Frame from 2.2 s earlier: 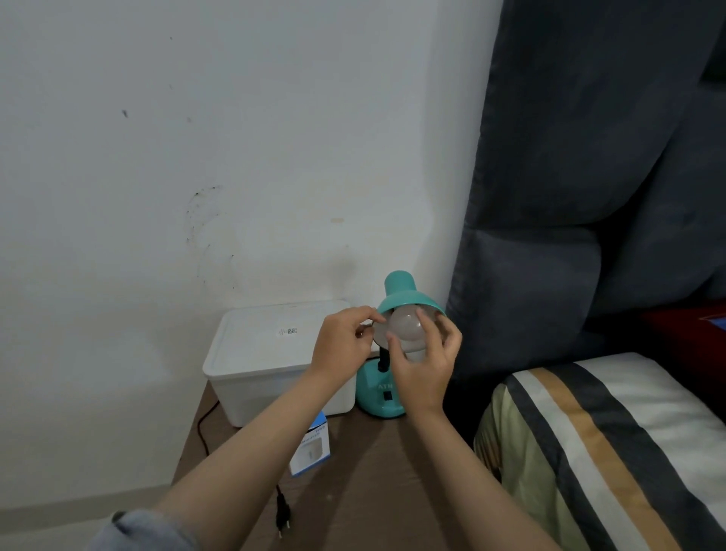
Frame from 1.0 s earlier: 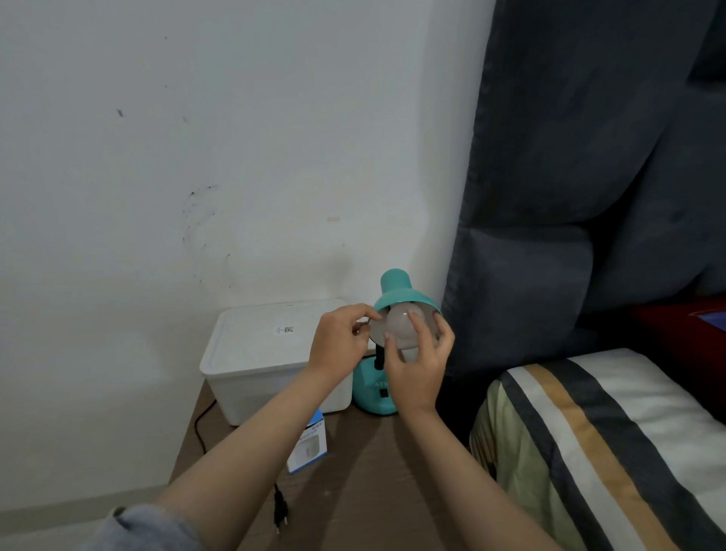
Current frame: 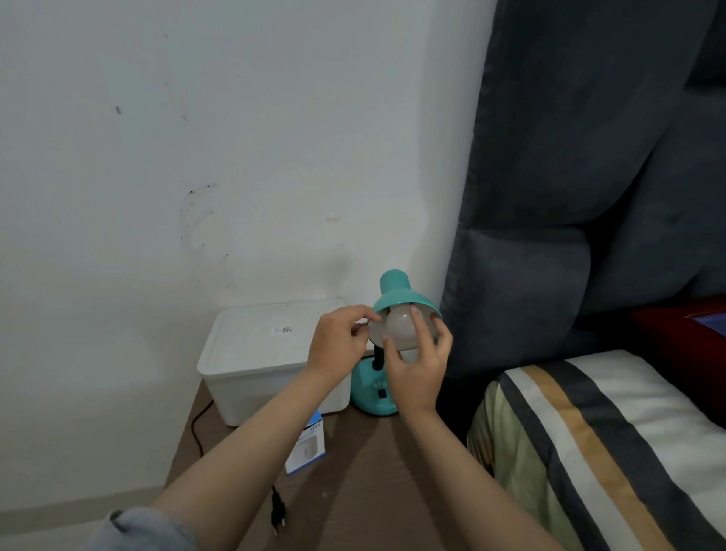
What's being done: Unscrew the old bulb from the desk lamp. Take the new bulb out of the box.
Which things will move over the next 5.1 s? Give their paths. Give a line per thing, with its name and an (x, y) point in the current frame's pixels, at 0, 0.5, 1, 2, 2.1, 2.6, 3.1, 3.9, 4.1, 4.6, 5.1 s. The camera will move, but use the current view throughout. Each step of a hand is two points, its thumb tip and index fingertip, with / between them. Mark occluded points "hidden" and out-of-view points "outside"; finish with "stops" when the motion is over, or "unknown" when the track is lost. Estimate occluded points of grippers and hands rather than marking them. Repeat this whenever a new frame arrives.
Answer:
small white light bulb (old): (403, 322) (405, 323) (404, 325) (373, 433) (368, 438) (358, 432) (345, 445) stops
white LED light bulb (new): hidden hidden hidden hidden hidden hidden hidden (302, 418) (302, 418) (299, 414) (313, 397)
blue and white bulb carton: (306, 444) (306, 444) (306, 444) (300, 427) (297, 428) (298, 425) (297, 425) (302, 433) stops
left hand: (362, 327)/(379, 320) (362, 328)/(379, 320) (361, 327)/(378, 321) (297, 425)/(284, 412) (295, 426)/(281, 414) (295, 425)/(284, 409) (296, 423)/(282, 413) (303, 436)/(287, 394) (303, 433)/(287, 386) stops
right hand: (386, 337)/(411, 311) (395, 340)/(395, 319) (392, 328)/(411, 311) (366, 441)/(380, 420) (361, 442)/(374, 423) (356, 434)/(371, 415) (311, 422)/(314, 401) (314, 435)/(323, 383) (317, 430)/(317, 389) (295, 429)/(307, 396) (307, 404)/(320, 377)

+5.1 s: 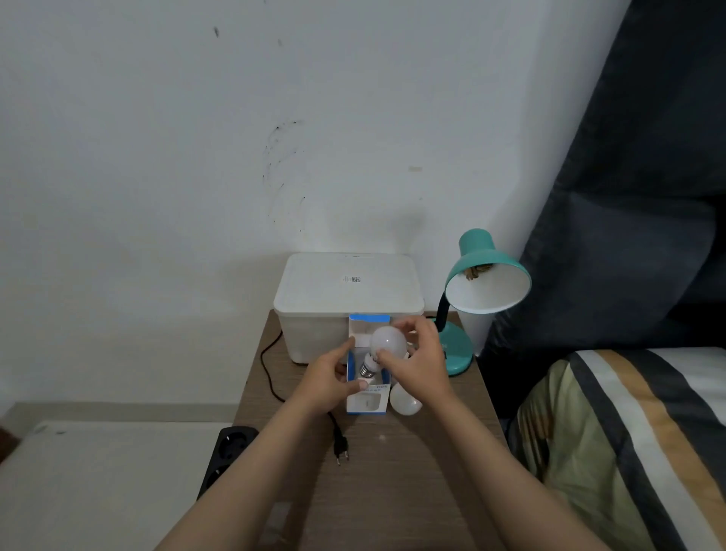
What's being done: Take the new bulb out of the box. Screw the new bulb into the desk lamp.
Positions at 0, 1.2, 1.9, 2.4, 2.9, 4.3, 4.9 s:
white LED light bulb (new): (386, 347) (398, 378) (512, 340) (500, 301) (489, 285) stops
blue and white bulb carton: (368, 379) (368, 379) (378, 390) stops
left hand: (369, 381)/(351, 333) (366, 379)/(357, 364) (434, 322)/(430, 299) (453, 280)/(467, 269) (452, 279)/(469, 269) (449, 285)/(470, 276) (449, 285)/(469, 277)
right hand: (379, 352)/(393, 328) (378, 372)/(382, 369) (500, 343)/(513, 316) (481, 311)/(509, 280) (470, 291)/(499, 270) (479, 286)/(508, 281) (470, 296)/(500, 278)

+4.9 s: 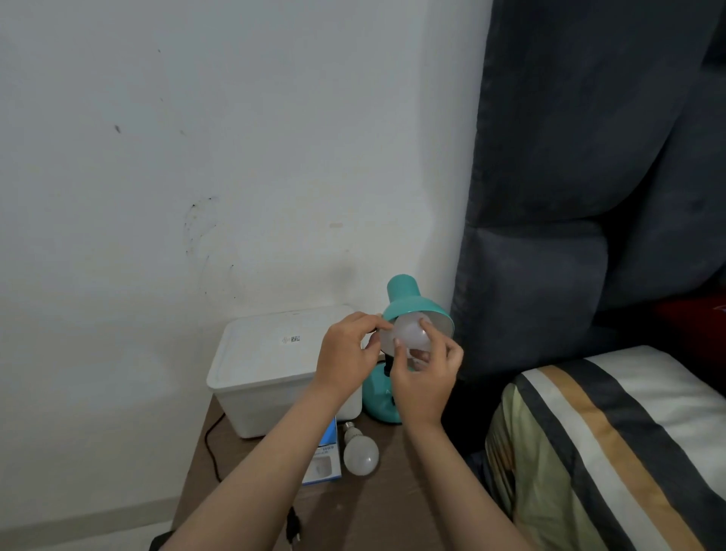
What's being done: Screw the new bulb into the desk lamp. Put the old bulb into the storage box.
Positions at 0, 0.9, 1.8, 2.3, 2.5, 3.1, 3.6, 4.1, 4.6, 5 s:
left hand: (374, 335)/(391, 325) (374, 334)/(390, 326) (373, 336)/(390, 327) (374, 336)/(389, 328) (375, 336)/(390, 328) (376, 337)/(389, 328) (376, 336)/(389, 327) (376, 336)/(389, 328) (361, 363)/(359, 341) (267, 384)/(231, 359)
right hand: (396, 342)/(420, 321) (400, 338)/(425, 319) (399, 338)/(426, 323) (398, 345)/(424, 324) (400, 345)/(420, 320) (396, 339)/(424, 321) (397, 342)/(423, 320) (400, 340)/(428, 324) (382, 381)/(386, 367) (310, 384)/(342, 339)

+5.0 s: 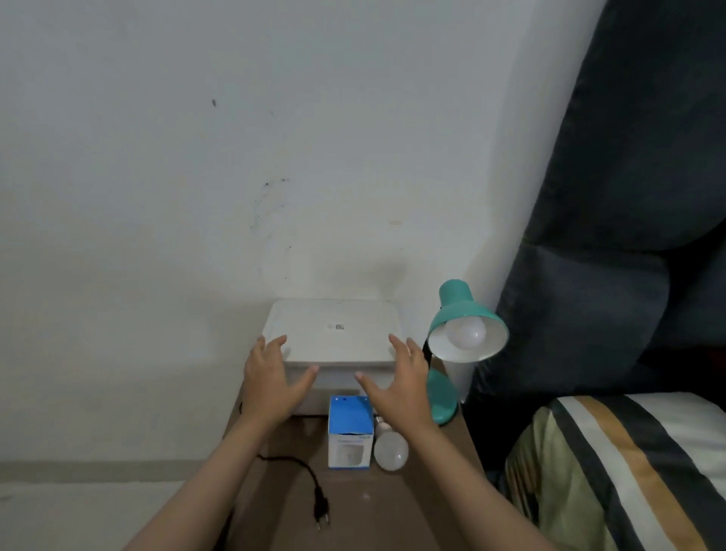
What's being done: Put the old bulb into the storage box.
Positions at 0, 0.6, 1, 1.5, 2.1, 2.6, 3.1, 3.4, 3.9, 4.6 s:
small white light bulb (old): (390, 448) (390, 448) (390, 448) (390, 448) (390, 448) (390, 448) (390, 448) (388, 445) (363, 335) (351, 325)
white storage box lid: (335, 331) (334, 329) (328, 312) (352, 431) outside outside stops
left hand: (315, 365)/(283, 335) (306, 357)/(270, 325) (297, 340)/(268, 310) (309, 536)/(262, 454) outside outside (314, 401)/(278, 368) (317, 358)/(265, 335) stops
right hand: (357, 372)/(391, 334) (350, 360)/(385, 328) (345, 344)/(382, 310) (383, 544)/(426, 453) outside outside (390, 477)/(392, 440) (378, 462)/(389, 428) (355, 354)/(371, 324) (353, 330)/(362, 301)

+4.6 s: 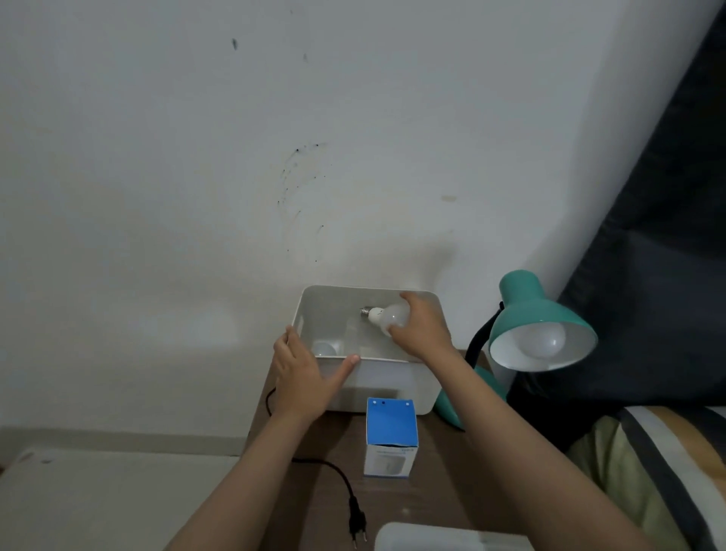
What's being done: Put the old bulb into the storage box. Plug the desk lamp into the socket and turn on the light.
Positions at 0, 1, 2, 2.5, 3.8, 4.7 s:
small white light bulb (old): (390, 317) (410, 354) hidden hidden hidden hidden
white storage box lid: (451, 540) outside (362, 341) (371, 321) stops
black power plug with cord: (357, 520) (357, 520) (357, 520) (357, 520) (357, 520) (331, 543)
left hand: (357, 355)/(290, 324) outside (322, 364)/(297, 358) (337, 325)/(316, 323) (333, 360)/(298, 323) outside
right hand: (392, 323)/(402, 290) outside (410, 371)/(430, 350) (404, 336)/(422, 335) (380, 373)/(387, 348) (323, 537)/(321, 527)

